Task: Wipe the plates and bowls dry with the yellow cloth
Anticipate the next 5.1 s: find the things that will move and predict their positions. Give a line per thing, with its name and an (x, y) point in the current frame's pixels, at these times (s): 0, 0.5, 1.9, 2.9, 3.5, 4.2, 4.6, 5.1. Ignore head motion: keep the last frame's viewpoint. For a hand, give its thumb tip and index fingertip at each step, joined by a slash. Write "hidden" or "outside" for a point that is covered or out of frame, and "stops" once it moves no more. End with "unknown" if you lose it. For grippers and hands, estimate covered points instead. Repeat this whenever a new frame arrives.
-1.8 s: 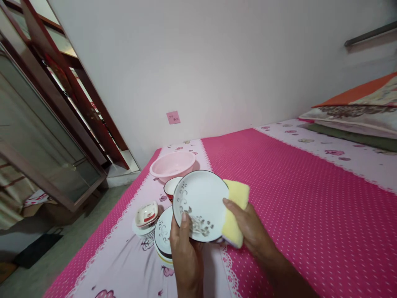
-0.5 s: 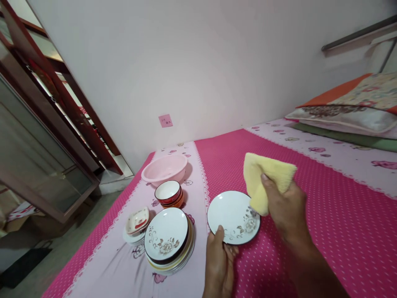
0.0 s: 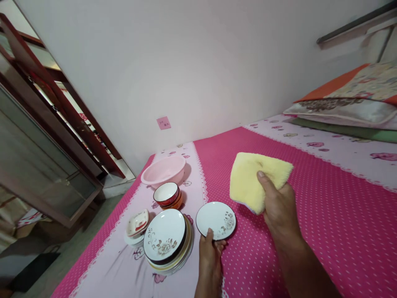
white floral plate with dark rim: (216, 221) (216, 218) (216, 196) (207, 192) stops
white floral plate with dark rim: (164, 235) (164, 235) (164, 235) (164, 235) (164, 235) (163, 236) (161, 240) (185, 216)
yellow cloth: (256, 180) (257, 179) (265, 178) (257, 180) (241, 188) (229, 195) (227, 197) (236, 192)
left hand: (213, 226)/(214, 227) (214, 231)/(213, 228) (211, 203)/(213, 202) (215, 211)/(217, 215) (141, 260)/(142, 281) (155, 249)/(150, 268) (151, 257)/(147, 276) (173, 232)/(164, 216)
right hand: (256, 171)/(257, 168) (259, 170)/(260, 168) (271, 168)/(270, 166) (262, 172)/(262, 169) (244, 178)/(243, 175) (228, 185)/(228, 183) (226, 187)/(226, 186) (235, 184)/(235, 182)

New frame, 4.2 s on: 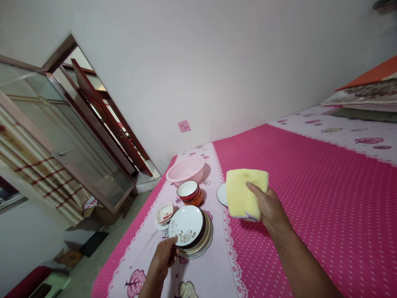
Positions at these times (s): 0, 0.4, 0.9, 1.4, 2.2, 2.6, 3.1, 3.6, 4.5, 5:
white floral plate with dark rim: (185, 225) (184, 228) (204, 210) (220, 204) (219, 222) (222, 225) (222, 226) (216, 223) (213, 209) (221, 224)
yellow cloth: (246, 193) (244, 194) (253, 191) (259, 189) (214, 205) (217, 207) (214, 210) (217, 206) (231, 211) (218, 199)
left hand: (180, 233)/(176, 248) (177, 239)/(174, 253) (194, 220)/(186, 207) (214, 214)/(210, 200) (215, 217)/(210, 204) (215, 216)/(213, 205) (213, 214)/(213, 205) (210, 215)/(213, 208) (202, 215)/(207, 205) (205, 213)/(211, 207)
right hand: (244, 183)/(245, 182) (243, 185)/(243, 184) (252, 182)/(253, 181) (267, 181)/(265, 183) (217, 222)/(213, 216) (225, 207)/(223, 212) (222, 203)/(221, 205) (217, 225)/(209, 215) (229, 224)/(225, 231) (216, 212)/(206, 206)

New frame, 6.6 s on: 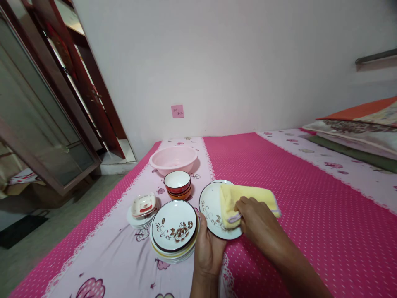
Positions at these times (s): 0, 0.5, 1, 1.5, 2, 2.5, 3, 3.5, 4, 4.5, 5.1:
white floral plate with dark rim: (219, 210) (231, 205) (226, 214) (222, 201) (228, 220) (221, 203) (228, 221) (220, 208) (232, 220) (221, 210) (222, 217)
yellow cloth: (245, 203) (220, 207) (249, 196) (222, 216) (237, 193) (221, 220) (235, 190) (230, 219) (229, 195) (237, 213) (257, 200)
left hand: (202, 210)/(213, 199) (200, 215)/(208, 205) (210, 212)/(219, 201) (201, 211)/(213, 203) (208, 210)/(222, 200) (199, 210)/(214, 203) (217, 214)/(224, 204) (199, 210)/(214, 202) (212, 212)/(224, 204) (201, 209)/(214, 199) (205, 210)/(210, 202)
right hand: (244, 214)/(237, 218) (218, 222)/(208, 224) (247, 210)/(240, 213) (219, 227)/(215, 238) (236, 208)/(224, 202) (225, 232)/(219, 239) (233, 205)/(221, 197) (234, 231)/(231, 238) (229, 210)/(218, 207) (242, 227)/(235, 232) (267, 195)/(259, 185)

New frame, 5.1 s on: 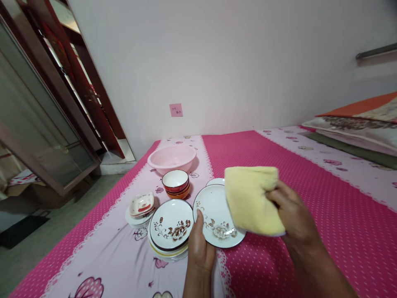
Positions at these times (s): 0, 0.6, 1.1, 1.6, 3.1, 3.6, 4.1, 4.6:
white floral plate with dark rim: (219, 216) (229, 230) (232, 244) (231, 238) (208, 228) (198, 208) (208, 232) (199, 210)
yellow cloth: (253, 199) (265, 204) (258, 207) (239, 198) (232, 205) (223, 229) (240, 236) (214, 246)
left hand: (202, 208)/(207, 201) (209, 210)/(212, 205) (211, 216)/(215, 214) (211, 212)/(213, 210) (188, 205)/(188, 202) (179, 208)/(174, 203) (190, 205)/(190, 202) (176, 207)/(174, 203)
right hand: (263, 194)/(255, 184) (266, 182)/(261, 185) (255, 193)/(246, 186) (235, 203)/(227, 193) (224, 204)/(215, 194) (213, 204)/(211, 196) (222, 212)/(214, 203) (211, 212)/(208, 199)

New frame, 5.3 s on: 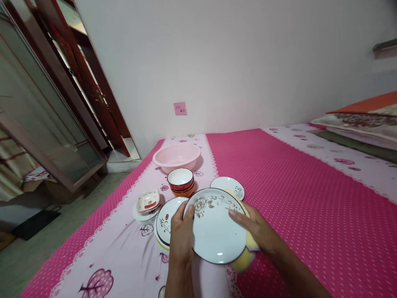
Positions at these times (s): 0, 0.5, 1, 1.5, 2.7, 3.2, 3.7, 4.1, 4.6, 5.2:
white floral plate with dark rim: (216, 225) (219, 209) (222, 231) (220, 211) (220, 220) (214, 213) (223, 225) (219, 222) (220, 225) (217, 214)
yellow cloth: (247, 250) (238, 250) (257, 261) (240, 253) (249, 258) (233, 249) (253, 256) (247, 253) (250, 259) (236, 253)
left hand: (193, 201)/(192, 197) (195, 202)/(191, 195) (198, 203)/(200, 199) (193, 201)/(192, 195) (197, 202)/(199, 198) (192, 202)/(190, 198) (200, 203)/(203, 197) (194, 201)/(195, 198) (199, 201)/(200, 197) (192, 203)/(192, 197)

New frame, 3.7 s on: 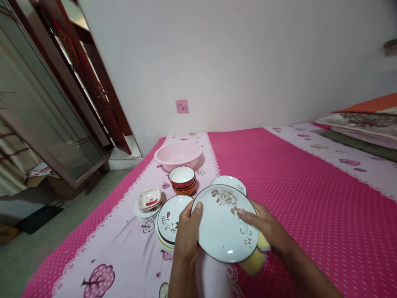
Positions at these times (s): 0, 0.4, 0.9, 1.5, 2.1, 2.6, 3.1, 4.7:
white floral plate with dark rim: (225, 223) (222, 220) (223, 224) (219, 212) (220, 230) (227, 216) (225, 223) (225, 207)
yellow cloth: (256, 256) (250, 253) (253, 259) (239, 253) (253, 258) (258, 242) (257, 245) (250, 210)
left hand: (203, 201)/(205, 196) (196, 199)/(197, 196) (201, 199)/(202, 195) (194, 201)/(194, 196) (199, 202)/(200, 199) (204, 200)/(205, 194) (201, 200)/(202, 198) (208, 201)/(203, 189)
right hand: (236, 209)/(225, 199) (234, 205)/(224, 196) (236, 206)/(225, 200) (232, 205)/(224, 199) (232, 213)/(221, 201) (241, 200)/(234, 193) (237, 203)/(229, 197) (234, 211)/(240, 199)

